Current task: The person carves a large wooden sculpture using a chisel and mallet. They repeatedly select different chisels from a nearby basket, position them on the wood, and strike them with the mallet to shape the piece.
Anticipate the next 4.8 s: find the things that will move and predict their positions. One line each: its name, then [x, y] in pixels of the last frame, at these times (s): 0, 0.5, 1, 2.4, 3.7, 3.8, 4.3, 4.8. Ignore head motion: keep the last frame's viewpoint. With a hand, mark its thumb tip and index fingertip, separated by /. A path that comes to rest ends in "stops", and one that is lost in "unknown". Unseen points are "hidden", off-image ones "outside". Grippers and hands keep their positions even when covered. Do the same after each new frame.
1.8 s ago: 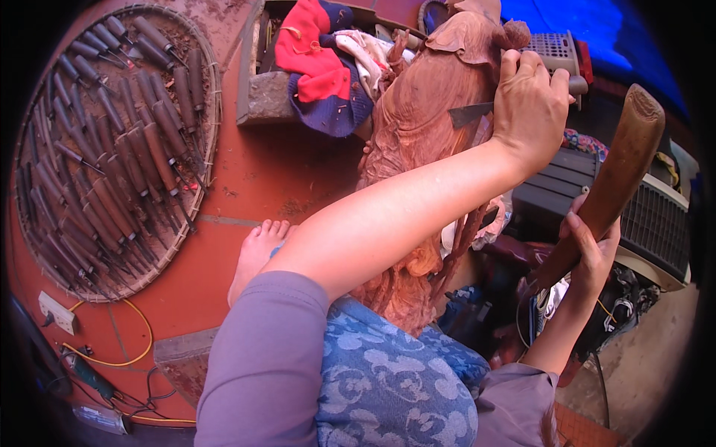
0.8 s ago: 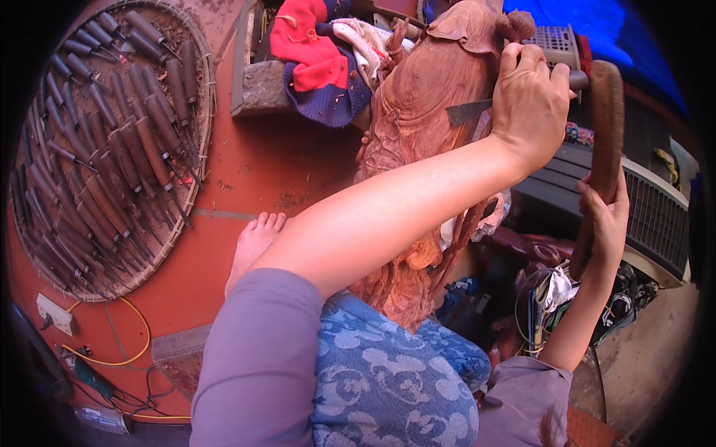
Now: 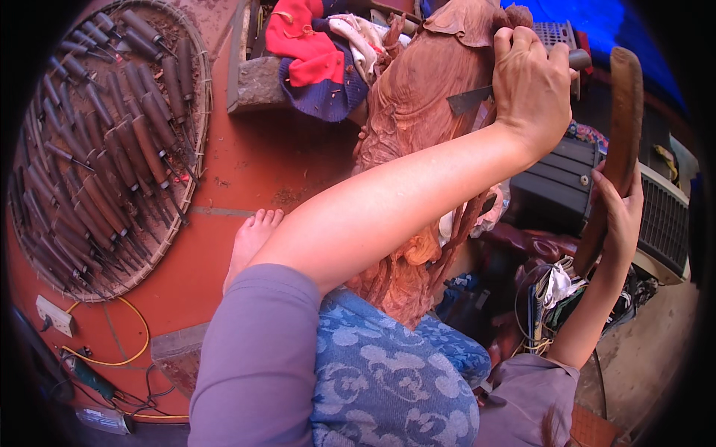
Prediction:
long wooden mallet: [619, 162] [608, 162] [602, 168] [615, 165] [617, 174] [619, 174] [619, 180] [617, 188]
wide flat chisel with dark handle: [517, 83] [516, 86] [511, 91] [515, 92] [516, 102] [515, 103] [511, 100] [508, 104]
left hand: [574, 74]/[560, 57] [572, 77]/[559, 62] [566, 83]/[554, 70] [574, 82]/[562, 64] [580, 96]/[567, 83] [578, 96]/[568, 82] [573, 95]/[563, 78] [567, 99]/[559, 81]
right hand: [595, 173]/[609, 146] [588, 179]/[605, 148] [586, 186]/[604, 152] [594, 180]/[609, 149] [592, 195]/[606, 168] [594, 191]/[607, 165] [591, 195]/[607, 167] [588, 197]/[601, 175]

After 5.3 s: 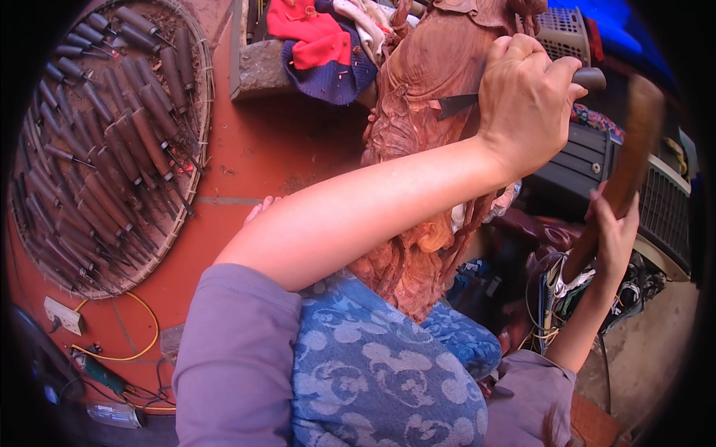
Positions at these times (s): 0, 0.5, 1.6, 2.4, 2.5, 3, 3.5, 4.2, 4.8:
long wooden mallet: [624, 181] [623, 185] [621, 176] [618, 166] [624, 180] [621, 192] [618, 191] [623, 183] [629, 187]
wide flat chisel with dark handle: [519, 93] [531, 121] [521, 96] [518, 103] [518, 102] [515, 106] [523, 129] [519, 98] [525, 108]
left hand: [580, 93]/[575, 72] [602, 134]/[599, 108] [600, 100]/[586, 82] [595, 107]/[581, 82] [596, 109]/[582, 85] [594, 116]/[581, 89] [601, 141]/[590, 119] [601, 97]/[586, 91] [606, 114]/[595, 100]
right hand: [596, 193]/[614, 167] [592, 197]/[606, 180] [591, 199]/[605, 183] [597, 183]/[613, 169] [593, 187]/[609, 170] [585, 198]/[602, 180] [584, 201]/[600, 186] [589, 197]/[605, 181] [595, 198]/[609, 187]

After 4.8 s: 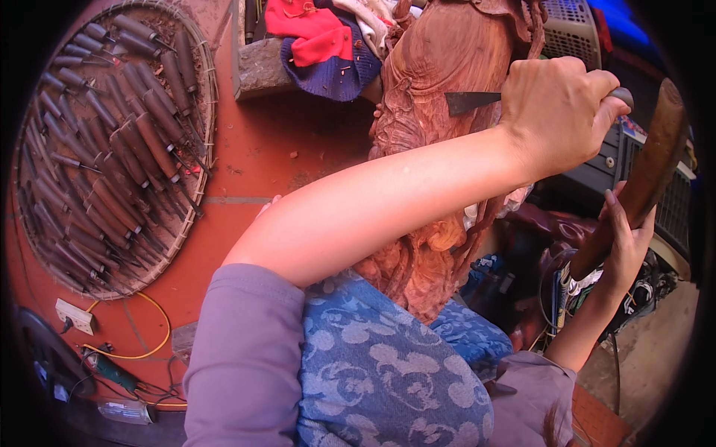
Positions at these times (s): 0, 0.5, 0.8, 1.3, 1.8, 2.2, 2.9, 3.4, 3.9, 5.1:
long wooden mallet: [643, 183] [635, 167] [640, 169] [639, 173] [642, 184] [633, 169] [629, 200] [623, 198] [617, 198] [628, 215]
wide flat chisel with dark handle: [536, 99] [533, 90] [532, 90] [527, 91] [528, 98] [526, 104] [527, 106] [522, 106] [514, 119] [527, 127]
left hand: [620, 106]/[608, 91] [619, 90]/[604, 81] [615, 86]/[599, 76] [611, 87]/[595, 79] [614, 107]/[601, 90] [612, 111]/[601, 95] [594, 110]/[592, 91] [586, 107]/[585, 89] [597, 138]/[589, 119] [608, 139]/[600, 127]
right hand: [609, 194]/[622, 183] [609, 185]/[628, 167] [611, 186]/[627, 169] [607, 191]/[627, 169] [609, 196]/[623, 187] [607, 193]/[629, 177] [589, 197]/[613, 179] [585, 198]/[608, 178] [575, 204]/[593, 193] [588, 218]/[606, 212]

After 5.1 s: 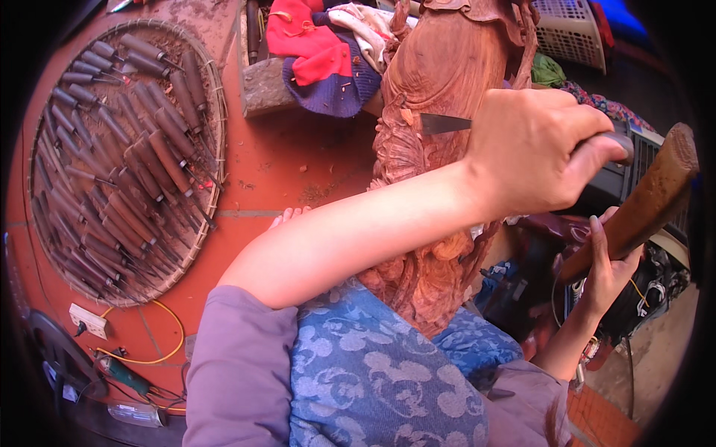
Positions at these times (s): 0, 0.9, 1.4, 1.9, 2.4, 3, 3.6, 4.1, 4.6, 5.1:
long wooden mallet: [635, 215] [631, 206] [622, 192] [600, 179] [625, 213] [633, 229] [634, 206] [631, 212] [618, 204] [606, 200]
wide flat chisel with dark handle: [524, 132] [520, 128] [514, 124] [503, 115] [522, 132] [518, 125] [517, 115] [522, 138] [522, 134] [515, 138]
left hand: [606, 138]/[597, 126] [604, 130]/[595, 116] [593, 121]/[584, 108] [568, 107]/[561, 99] [596, 138]/[588, 124] [600, 128]/[591, 124] [592, 107]/[576, 102] [603, 145]/[596, 139] [598, 136]/[586, 123] [585, 144]/[574, 133]
right hand: [595, 220]/[613, 213] [599, 214]/[624, 199] [593, 202]/[612, 192] [586, 195]/[618, 166] [576, 215]/[592, 209] [584, 225]/[598, 222] [596, 213]/[611, 202] [588, 213]/[603, 207] [583, 219]/[601, 208] [578, 214]/[599, 199]

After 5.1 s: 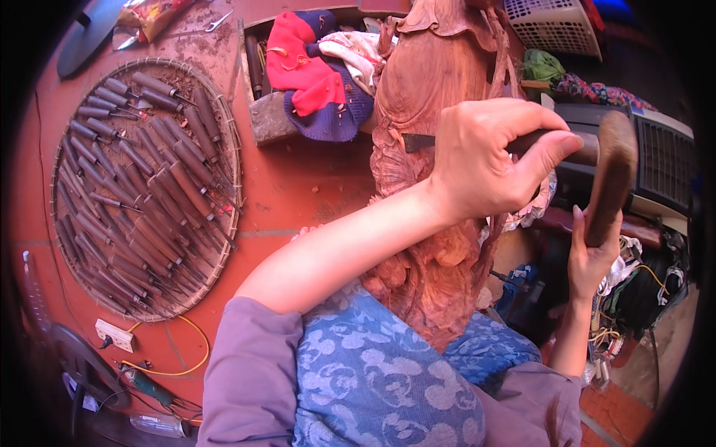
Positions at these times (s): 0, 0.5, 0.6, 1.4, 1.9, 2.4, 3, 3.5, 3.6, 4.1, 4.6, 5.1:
long wooden mallet: [607, 192] [581, 190] [614, 214] [576, 195] [534, 226] [515, 224] [510, 222] [519, 222] [519, 222] [510, 220] stops
wide flat chisel with dark handle: [498, 144] [486, 141] [505, 162] [483, 146] [362, 238] [276, 278] [198, 289] [166, 265] [163, 265] hidden hidden hidden
narrower chisel with dark handle: hidden hidden hidden hidden hidden hidden hidden [169, 245] [169, 245] [148, 215] [149, 203] [466, 31]
left hand: [566, 140]/[557, 130] [561, 146]/[552, 142] [572, 169]/[564, 164] [558, 152]/[548, 152] [454, 238]/[423, 164] [311, 264]/[307, 252] [189, 265]/[177, 266] [172, 246]/[152, 247] [173, 236]/[152, 238] [156, 191]/[140, 199] [152, 175]/[141, 165] unknown
right hand: [580, 211]/[601, 192] [571, 211]/[596, 181] [572, 220]/[587, 207] [565, 217]/[594, 188] [508, 244]/[517, 227] [490, 248]/[499, 232] [490, 239]/[497, 230] [497, 234]/[499, 228] [496, 235]/[498, 227] [486, 239]/[494, 231] stops

